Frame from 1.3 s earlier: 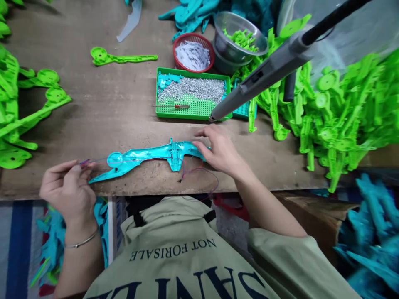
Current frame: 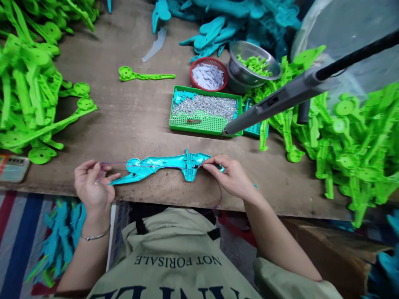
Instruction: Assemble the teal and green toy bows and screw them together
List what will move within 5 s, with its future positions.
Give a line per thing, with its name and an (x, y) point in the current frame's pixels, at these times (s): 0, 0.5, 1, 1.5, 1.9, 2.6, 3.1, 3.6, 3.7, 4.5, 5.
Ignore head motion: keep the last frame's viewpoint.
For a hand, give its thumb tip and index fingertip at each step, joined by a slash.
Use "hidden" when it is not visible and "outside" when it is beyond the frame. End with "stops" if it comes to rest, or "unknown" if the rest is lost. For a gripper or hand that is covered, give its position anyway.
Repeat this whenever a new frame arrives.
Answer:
green bow limb half: (70, 115) (70, 115) (70, 115) (70, 115) (70, 115) (70, 115) (80, 120) (81, 112) (76, 111) (122, 164) (138, 165)
green bow limb half: (55, 127) (55, 127) (55, 127) (59, 119) (100, 149) (138, 114) (138, 119) stops
thin red and blue wire: (156, 165) (169, 162) (138, 163) (181, 144) (191, 147) (185, 150) (185, 150) (184, 150) (184, 150) (182, 153) (191, 161)
left hand: (102, 165)/(91, 162) (107, 166)/(101, 163) (124, 161)/(131, 160) (59, 120)/(71, 120) (92, 153)/(103, 145) (139, 111)/(143, 95) (87, 120)/(94, 110) (86, 116)/(96, 111) (79, 115)/(89, 113) (131, 164)/(144, 160) (150, 169)/(164, 152)
right hand: (204, 163)/(200, 167) (222, 153)/(214, 156) (143, 168)/(131, 147) (174, 138)/(171, 138) (181, 140)/(178, 140) (177, 146)/(176, 144) (176, 146)/(175, 146) (175, 146)/(174, 146) (175, 146)/(174, 146) (175, 148)/(172, 149) (185, 156)/(182, 157)

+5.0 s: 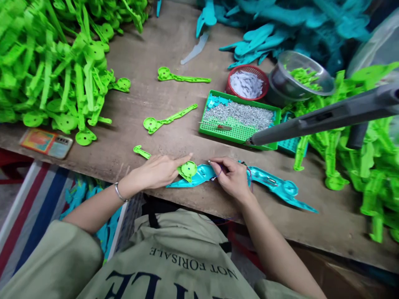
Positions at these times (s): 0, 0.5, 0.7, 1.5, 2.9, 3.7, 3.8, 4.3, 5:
green bow limb half: (165, 163) (169, 165) (171, 163) (173, 168) (163, 164) (164, 164) (164, 164) stops
thin red and blue wire: (217, 168) (222, 170) (222, 171) (202, 166) (184, 169) (184, 170) (184, 170) (184, 172) hidden
left hand: (174, 169)/(190, 154) (176, 172)/(194, 164) (178, 172)/(198, 170) (185, 177)/(182, 166) (167, 166)/(159, 160) (172, 166)/(165, 161) (173, 167)/(165, 162) (179, 170)/(167, 163) (178, 172)/(167, 164)
right hand: (212, 162)/(207, 162) (215, 163)/(210, 163) (216, 165)/(211, 165) (202, 165)/(192, 164) (174, 167)/(176, 171) (175, 166)/(177, 170) (175, 167)/(176, 170) (178, 169)/(176, 171) (178, 180)/(173, 168)

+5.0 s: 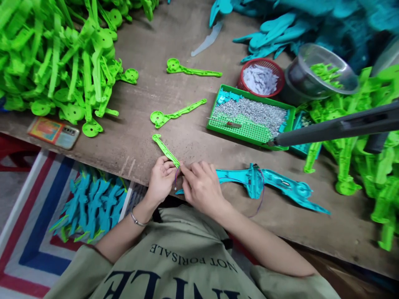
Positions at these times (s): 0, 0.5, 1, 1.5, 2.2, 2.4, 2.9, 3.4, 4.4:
left hand: (185, 168)/(173, 159) (177, 173)/(172, 158) (173, 162)/(169, 154) (173, 158)/(165, 147) (176, 159)/(165, 149) (174, 161)/(164, 149) (174, 158)/(164, 149) stops
right hand: (183, 176)/(178, 164) (186, 172)/(174, 164) (181, 158)/(177, 160) (177, 154)/(172, 156) (174, 152)/(166, 150) (168, 151)/(161, 154) (167, 149)/(161, 154) (168, 149)/(164, 146) (168, 149)/(163, 149)

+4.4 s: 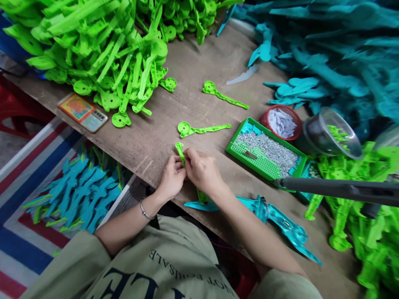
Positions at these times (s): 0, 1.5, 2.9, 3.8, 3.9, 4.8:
left hand: (192, 167)/(183, 160) (193, 168)/(185, 159) (201, 181)/(186, 161) (201, 181)/(185, 161) (201, 180)/(185, 161) (204, 193)/(204, 168)
right hand: (188, 159)/(183, 158) (188, 170)/(180, 167) (205, 195)/(196, 187) (208, 189)/(204, 192) (207, 190)/(203, 193) (213, 193)/(209, 194)

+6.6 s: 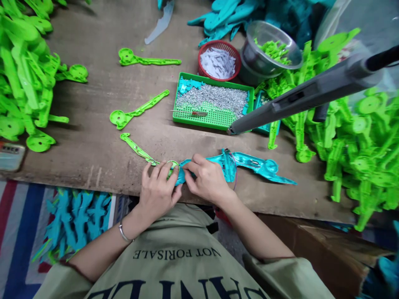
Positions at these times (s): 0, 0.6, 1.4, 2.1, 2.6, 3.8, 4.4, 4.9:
translucent curved plastic blade: (161, 25) (161, 25) (161, 25) (161, 25) (161, 25) (131, 126) (143, 162) (148, 161)
thin red and blue wire: (183, 164) (189, 165) (193, 165) (203, 162) (207, 157) (203, 156) (198, 156) (198, 156)
left hand: (179, 182)/(180, 167) (177, 181)/(184, 165) (176, 182)/(185, 168) (176, 182)/(185, 168) (180, 172)/(190, 157) (105, 107)/(96, 93) (128, 143)/(121, 143) (140, 147)/(122, 136)
right hand: (186, 169)/(184, 171) (193, 163)/(190, 167) (204, 163)/(195, 166) (211, 163)/(203, 164) (218, 158)/(207, 159) (216, 158)/(208, 158) (168, 178)/(162, 166) (168, 173)/(168, 167)

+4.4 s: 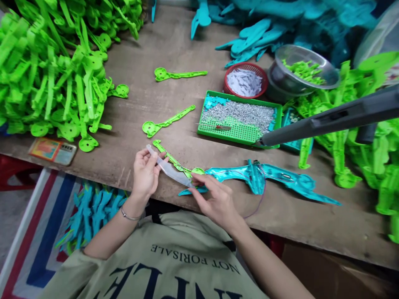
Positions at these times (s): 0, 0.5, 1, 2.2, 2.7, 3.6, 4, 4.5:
green bow limb half: (168, 121) (168, 121) (168, 121) (163, 120) (187, 151) (181, 151) (202, 145) (198, 152)
left hand: (159, 152)/(151, 151) (167, 156)/(152, 144) (167, 155)/(157, 142) (161, 143)/(160, 136) (157, 156)/(150, 147) (162, 153)/(162, 144) (147, 145)/(149, 135) (155, 143)/(156, 131)
right hand: (191, 187)/(187, 175) (191, 183)/(191, 177) (191, 181)/(191, 177) (200, 151)/(196, 135) (183, 152)/(180, 158) (179, 152)/(174, 150) (199, 147)/(193, 135) (196, 152)/(191, 144)

